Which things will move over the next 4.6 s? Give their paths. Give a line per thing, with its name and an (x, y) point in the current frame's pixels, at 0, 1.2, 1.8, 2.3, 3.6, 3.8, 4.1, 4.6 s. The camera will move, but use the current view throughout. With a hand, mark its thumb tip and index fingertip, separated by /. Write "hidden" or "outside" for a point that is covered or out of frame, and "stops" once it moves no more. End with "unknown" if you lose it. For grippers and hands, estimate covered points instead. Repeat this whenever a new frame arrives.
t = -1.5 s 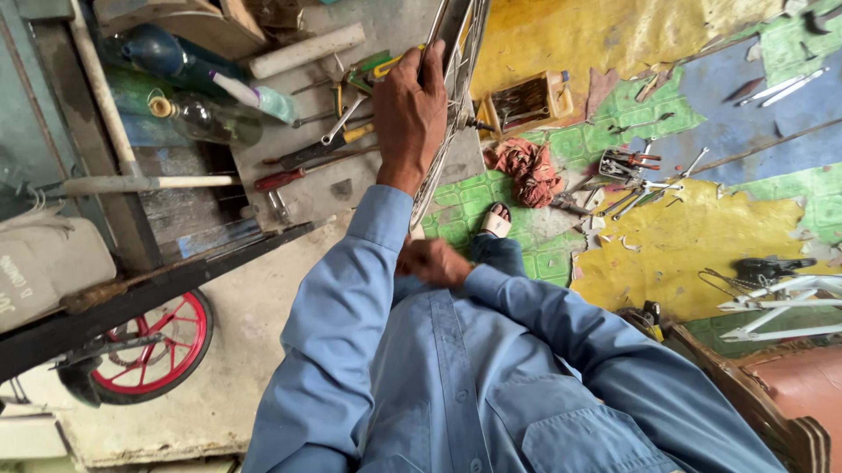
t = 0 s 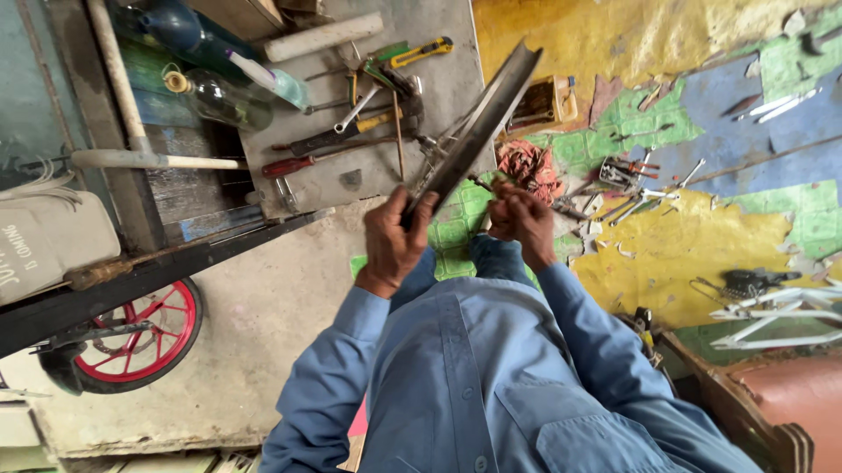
spoked bicycle wheel without tire: (458, 151) (468, 161) (450, 135) (414, 117) (421, 120) (418, 123) (424, 120) (449, 45)
yellow utility knife: (421, 53) (421, 53) (421, 53) (421, 53) (421, 53) (409, 47) (428, 33) (547, 114)
reddish-orange rag: (504, 204) (542, 139) (532, 119) (520, 114) (349, 98) stops
left hand: (433, 194)/(413, 214) (421, 176)/(408, 151) (491, 154)/(461, 99) (459, 214)/(421, 134) (414, 209)/(409, 184) (398, 212)/(390, 195) (398, 207)/(390, 184) (446, 63)/(427, 26)
right hand: (512, 196)/(503, 190) (536, 136)/(534, 156) (471, 118)/(482, 124) (444, 97)/(453, 96) (422, 34)/(414, 12) (414, 48)/(394, 24) (426, 29)/(424, 14) (546, 111)/(541, 117)

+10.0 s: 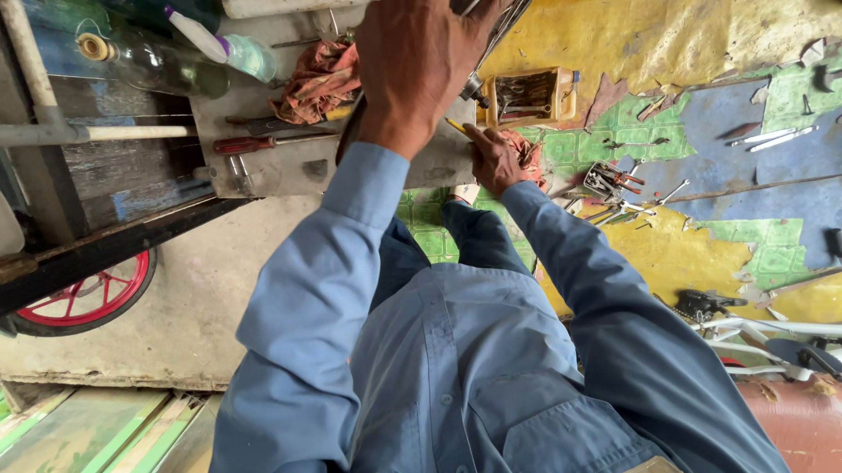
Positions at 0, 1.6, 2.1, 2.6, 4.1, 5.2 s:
spoked bicycle wheel without tire: (450, 72) (449, 75) (445, 79) (449, 79) (426, 92) (421, 102)
yellow utility knife: (462, 130) (450, 131) (428, 157) (438, 148) (421, 164) (423, 156)
left hand: outside outside/(433, 3) outside/(411, 2) outside (425, 16)/(381, 20) (425, 36)/(382, 37)
right hand: (467, 135)/(454, 110) (450, 141)/(440, 120) (439, 161)/(432, 139) (442, 152)/(429, 133) (426, 173)/(417, 161) (428, 175)/(421, 160)

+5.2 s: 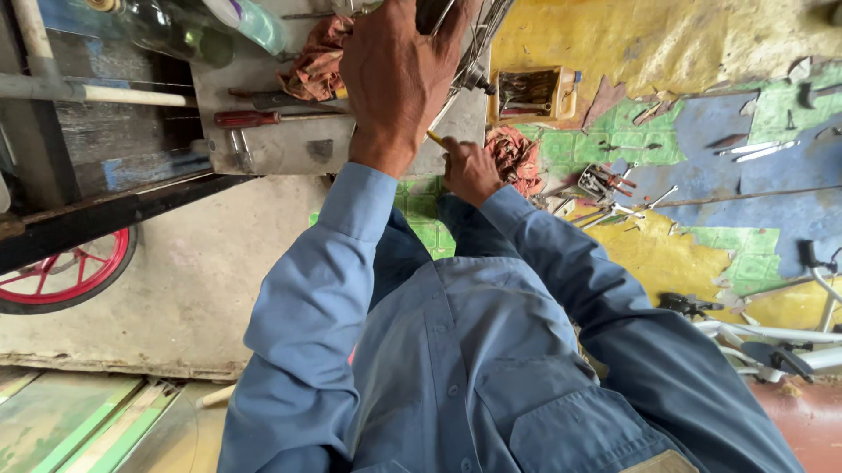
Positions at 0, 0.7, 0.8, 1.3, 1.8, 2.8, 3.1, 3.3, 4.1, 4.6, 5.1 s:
spoked bicycle wheel without tire: (460, 72) (456, 32) (453, 34) (443, 92) (427, 126) (409, 43) (354, 92) (339, 121) (321, 141) (401, 30) (448, 5)
yellow utility knife: (438, 139) (468, 155) (490, 147) (470, 60) outside outside stops
reddish-orange rag: (317, 62) (317, 62) (317, 62) (317, 62) (317, 62) (317, 62) (317, 62) (317, 62) outside outside (471, 58)
left hand: (476, 1)/(426, 1) (471, 1)/outside (481, 24)/outside (478, 111)/(442, 88) (461, 174)/(443, 142) (376, 77)/(348, 78) (319, 138)/(303, 158) (292, 192)/(285, 202) (285, 221)/(274, 218) (382, 8)/(348, 2) outside
right hand: (441, 159)/(435, 143) (466, 159)/(466, 156) (483, 155)/(477, 154) (589, 87)/(571, 111) outside (471, 57)/(472, 37) outside outside outside (467, 21)/(466, 0) (429, 110)/(425, 83)

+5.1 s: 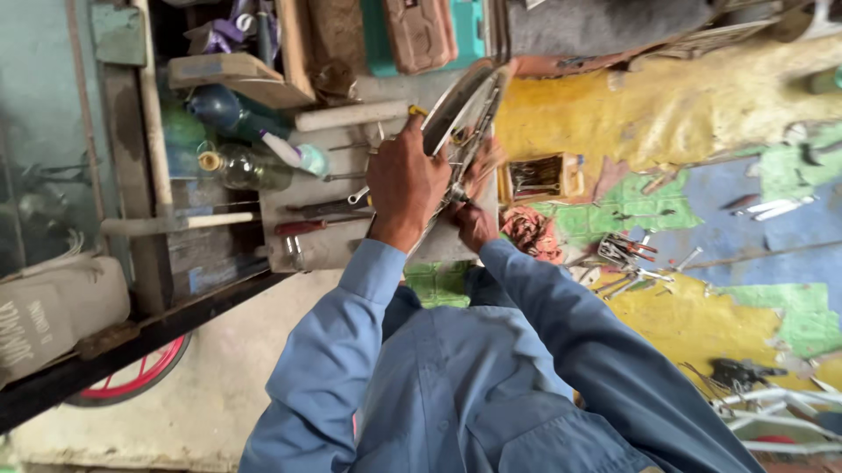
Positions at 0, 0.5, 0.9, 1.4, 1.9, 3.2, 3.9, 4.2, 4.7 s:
spoked bicycle wheel without tire: (454, 158) (436, 166) (445, 178) (445, 183) (448, 188) (429, 202) (482, 202) (496, 207) (502, 207)
reddish-orange rag: (479, 171) (458, 209) (445, 222) (421, 242) (434, 242) (426, 239) (490, 233) (501, 237) (508, 239)
left hand: (444, 144)/(421, 121) (434, 141)/(408, 118) (447, 155)/(422, 131) (453, 154)/(427, 132) (458, 153)/(429, 135) (446, 168)/(427, 161) (440, 245)/(443, 223) (459, 242)/(461, 226) (446, 258)/(448, 256)
right hand: (448, 214)/(443, 194) (446, 193)/(463, 165) (426, 211)/(420, 213) (406, 241)/(402, 243) (420, 238)/(418, 234) (411, 251)/(413, 229) (488, 237)/(495, 229) (496, 246)/(500, 240) (504, 247)/(510, 244)

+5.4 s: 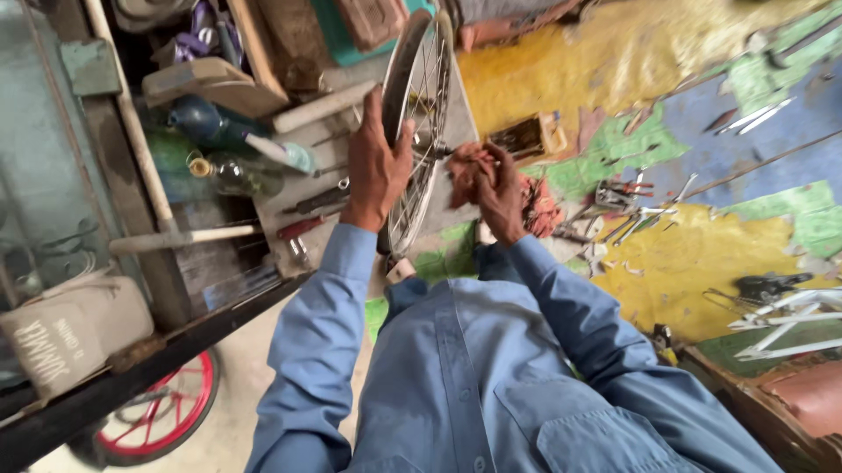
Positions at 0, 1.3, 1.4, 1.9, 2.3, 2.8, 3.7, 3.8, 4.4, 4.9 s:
spoked bicycle wheel without tire: (414, 138) (398, 133) (395, 134) (398, 127) (374, 174) (375, 189) (387, 192) (385, 197) (361, 204) (434, 181)
yellow utility knife: (395, 91) (395, 91) (395, 91) (395, 91) (395, 91) (386, 89) (436, 131) (437, 138) (445, 185) (502, 187)
reddish-orange rag: (470, 172) (458, 182) (452, 191) (442, 221) (438, 152) (437, 142) stops
left hand: (414, 117)/(381, 81) (366, 124)/(341, 103) (366, 124)/(340, 104) (364, 118)/(340, 99) (351, 224)/(325, 211) (366, 259)/(340, 250) (377, 243)/(362, 232) (374, 257)/(357, 243) (343, 244)/(327, 228) (404, 182)/(387, 168)
right hand: (471, 169)/(472, 146) (458, 168)/(451, 156) (448, 175)/(438, 169) (436, 197)/(433, 195) (426, 132)/(429, 109) (396, 92)/(398, 77) (431, 128)/(426, 120) (428, 136)/(423, 130) (452, 191)/(448, 176) (506, 212)/(503, 208)

